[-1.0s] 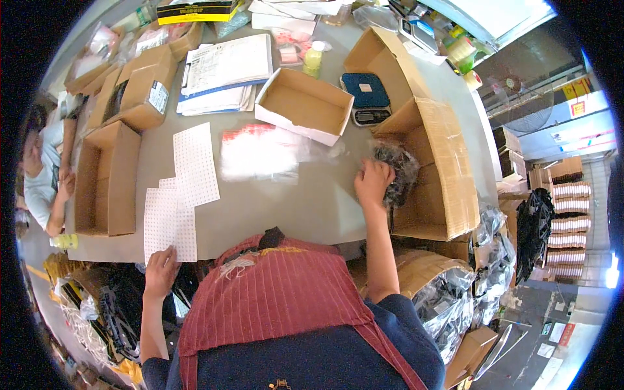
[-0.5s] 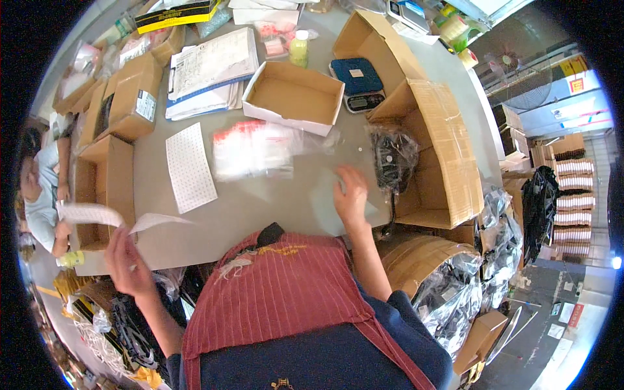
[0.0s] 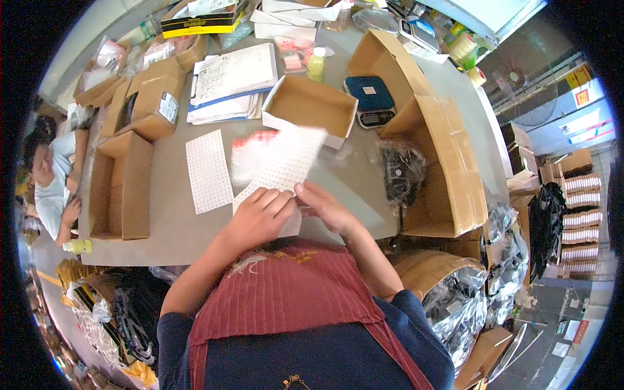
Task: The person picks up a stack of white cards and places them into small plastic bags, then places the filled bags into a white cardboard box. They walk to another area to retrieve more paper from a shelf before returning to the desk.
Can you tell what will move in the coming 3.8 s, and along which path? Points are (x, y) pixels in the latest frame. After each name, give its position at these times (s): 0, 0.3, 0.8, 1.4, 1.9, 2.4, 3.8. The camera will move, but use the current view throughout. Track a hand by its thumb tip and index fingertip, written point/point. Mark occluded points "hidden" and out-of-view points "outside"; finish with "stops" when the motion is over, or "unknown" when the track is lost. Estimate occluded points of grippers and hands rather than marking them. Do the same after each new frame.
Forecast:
white sticker sheet with red dots: (288, 163) (298, 170) (221, 192) (218, 188) stops
white sticker sheet with red dots: (285, 220) (252, 223) (147, 136) (276, 168) (286, 183) (278, 194) (292, 199)
left hand: (281, 215)/(289, 202) (241, 200)/(246, 191) (155, 175)/(153, 164) (240, 200)/(231, 176) (270, 212)/(274, 193) (266, 199)/(266, 169) (286, 180)/(286, 175)
right hand: (298, 187)/(287, 187) (310, 181)/(302, 181) (240, 187)/(247, 193) (289, 187)/(283, 174) (285, 215)/(277, 169) (285, 209)/(297, 155) (301, 182)/(303, 171)

